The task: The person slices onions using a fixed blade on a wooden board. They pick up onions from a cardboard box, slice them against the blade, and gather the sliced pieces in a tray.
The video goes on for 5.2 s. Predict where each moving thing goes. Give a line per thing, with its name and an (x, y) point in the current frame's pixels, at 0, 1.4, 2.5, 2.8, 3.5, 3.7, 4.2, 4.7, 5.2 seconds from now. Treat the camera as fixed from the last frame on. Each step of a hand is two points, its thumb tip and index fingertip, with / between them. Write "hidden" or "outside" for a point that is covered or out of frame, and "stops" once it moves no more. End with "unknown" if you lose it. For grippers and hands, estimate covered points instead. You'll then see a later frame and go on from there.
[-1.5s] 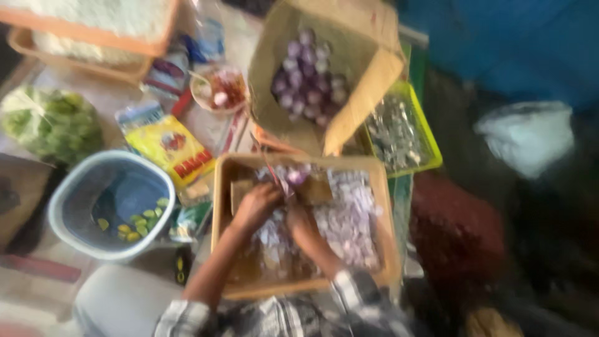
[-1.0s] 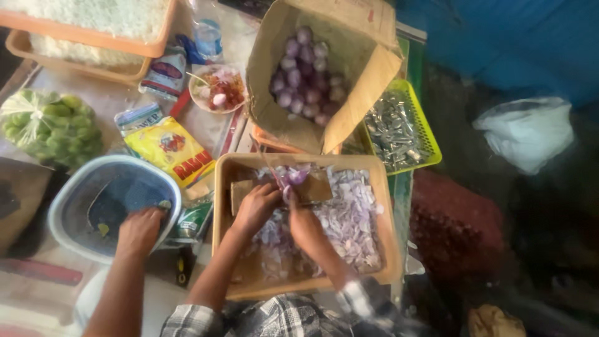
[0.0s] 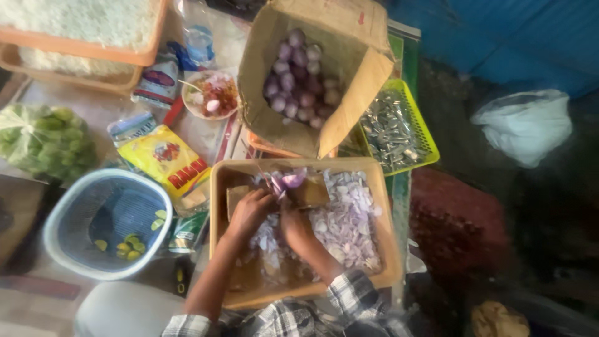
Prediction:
long knife with red and dark blade: (276, 190) (268, 181) (280, 183) (273, 187) (271, 187) (270, 186) (266, 181) (285, 184) (304, 186)
peeled red onion half: (294, 179) (294, 179) (294, 179) (294, 179) (294, 179) (294, 179) (294, 179) (295, 172) (270, 199)
left hand: (273, 208)/(277, 200) (262, 102)/(261, 100) (248, 101)/(245, 99) (268, 196)/(271, 188) (254, 127)/(251, 127) (261, 125)/(258, 124) (263, 154)/(261, 148) (297, 178)/(299, 169) (266, 195)/(256, 190)
right hand: (287, 207)/(288, 197) (280, 198)/(278, 196) (290, 212)/(293, 201) (281, 218)/(290, 196) (283, 208)/(282, 184) (282, 212)/(280, 187) (281, 207)/(280, 182) (286, 222)/(291, 201) (314, 232)/(321, 205)

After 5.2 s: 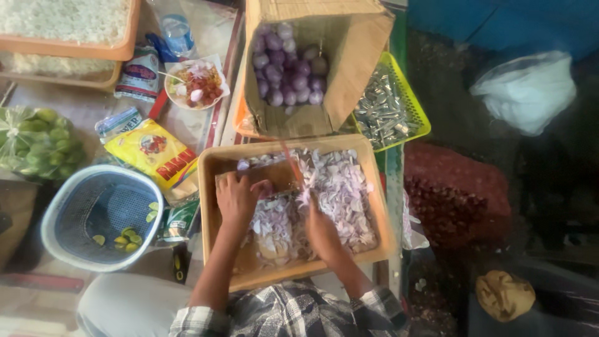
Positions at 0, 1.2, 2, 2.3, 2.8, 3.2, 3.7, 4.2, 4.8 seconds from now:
long knife with red and dark blade: (297, 173) (268, 175) (265, 169) (273, 171) (267, 175) (261, 165) (256, 167) (254, 168) (251, 166)
peeled red onion half: (262, 189) (258, 178) (266, 175) (267, 176) (262, 178) (264, 176) (263, 178) (259, 178) (257, 178)
left hand: (258, 185)/(247, 181) (261, 193)/(266, 186) (260, 188)/(264, 182) (259, 189)/(264, 178) (262, 191)/(265, 180) (257, 190)/(261, 181) (256, 193)/(261, 181) (254, 193)/(258, 182) (248, 190)/(257, 178)
right hand: (311, 218)/(315, 191) (278, 191)/(276, 175) (279, 194)/(282, 170) (291, 196)/(286, 173) (287, 195)/(285, 174) (284, 191)/(282, 173) (285, 198)/(280, 178) (280, 194)/(277, 180) (280, 194)/(272, 179)

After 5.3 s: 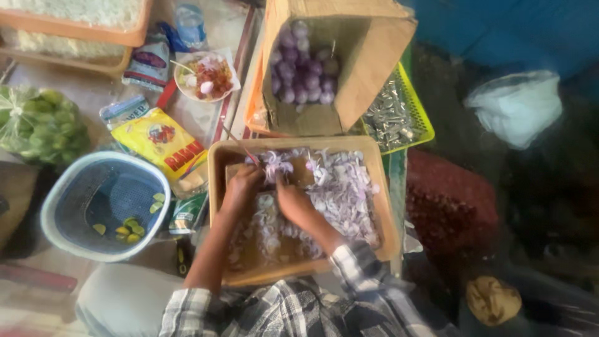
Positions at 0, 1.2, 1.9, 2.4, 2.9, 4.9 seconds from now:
long knife with red and dark blade: (256, 163) (259, 166) (295, 176) (328, 180) (330, 189) hidden
small wooden cutting board: (271, 174) (271, 174) (268, 184) (274, 188) (273, 193) (268, 204)
left hand: (258, 186)/(264, 180) (260, 190)/(268, 181) (248, 179)/(244, 173) (248, 193)/(239, 184) (279, 211)/(263, 187) (292, 86)/(288, 84)
right hand: (286, 193)/(283, 173) (285, 198)/(282, 178) (308, 211)/(312, 190) (335, 212)/(335, 201) (342, 226)/(346, 213) unknown

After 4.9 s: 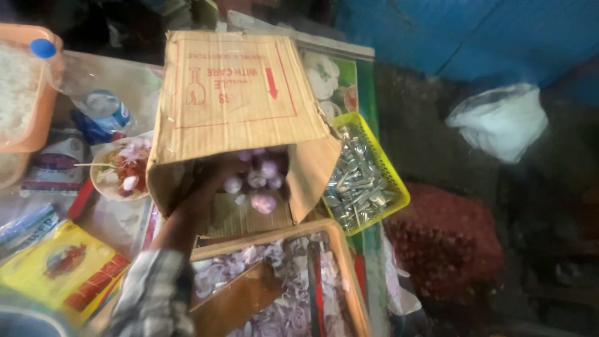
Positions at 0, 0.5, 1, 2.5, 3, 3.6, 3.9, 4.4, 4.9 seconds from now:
long knife with red and dark blade: hidden hidden (315, 287) (324, 290) (327, 293) (328, 300) (327, 302) (330, 296) (330, 287)
whole peeled onion: hidden hidden hidden (256, 210) (239, 246) outside stops
whole peeled onion: hidden hidden hidden hidden (257, 212) outside stops
left hand: (242, 158)/(238, 154) (239, 159)/(232, 151) (261, 170)/(255, 160) (277, 193)/(271, 177) (244, 214)/(242, 202) (260, 291)/(250, 267) (271, 195)/(258, 177) (288, 163)/(277, 155) (267, 165)/(253, 165)

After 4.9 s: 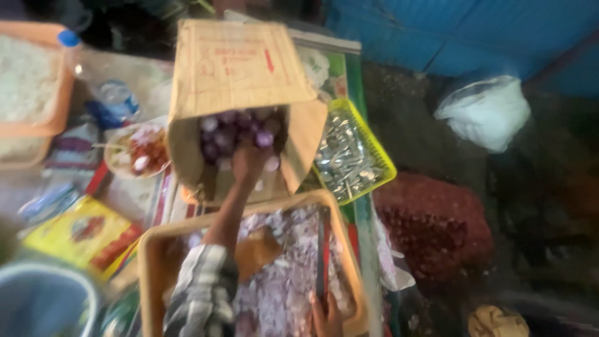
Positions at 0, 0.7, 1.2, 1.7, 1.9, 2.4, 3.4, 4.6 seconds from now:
long knife with red and dark blade: (323, 257) (294, 267) (252, 276) (228, 286) (226, 279) (219, 290) (235, 287) (360, 280)
peeled purple onion: hidden (242, 291) (224, 290) (221, 304) (223, 296) (209, 330) (242, 335) (207, 290)
left hand: (269, 148)/(258, 149) (243, 312)/(227, 283) (227, 309)/(209, 287) (213, 314)/(215, 303) (218, 310)/(220, 302) (191, 329)/(205, 316) (227, 328)/(253, 320) (219, 270)/(200, 285)
right hand: (312, 295)/(314, 293) (299, 309)/(298, 307) (272, 320)/(276, 311) (258, 325)/(249, 293) (246, 311)/(245, 276) outside/(251, 336) outside (397, 207)/(398, 201)

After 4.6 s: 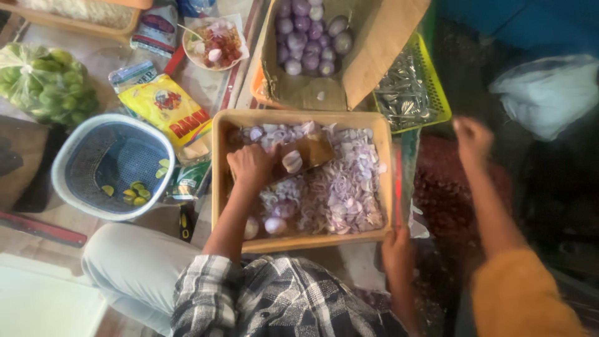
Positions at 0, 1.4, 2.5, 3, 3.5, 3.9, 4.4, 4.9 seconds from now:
long knife with red and dark blade: (397, 187) (306, 141) (290, 154) (282, 156) (281, 153) (277, 146) (274, 146) (271, 146)
peeled purple onion: (265, 161) (282, 162) (285, 160) (281, 163) (283, 162) (284, 164) (285, 165) (279, 164)
pale cut onion half: (292, 162) (323, 155) (352, 173) stops
left hand: (278, 145)/(258, 156) (280, 170)/(280, 161) (285, 174)/(288, 165) (284, 176)/(287, 164) (279, 174)/(286, 163) (276, 172)/(282, 160) (272, 171)/(280, 162) (270, 167)/(276, 159)
right hand: (455, 123)/(456, 120) (307, 177)/(313, 166) (296, 180)/(300, 159) (295, 176)/(296, 159) (293, 170)/(296, 165) (292, 181)/(293, 158) (296, 183)/(299, 160) (293, 172)/(293, 168)

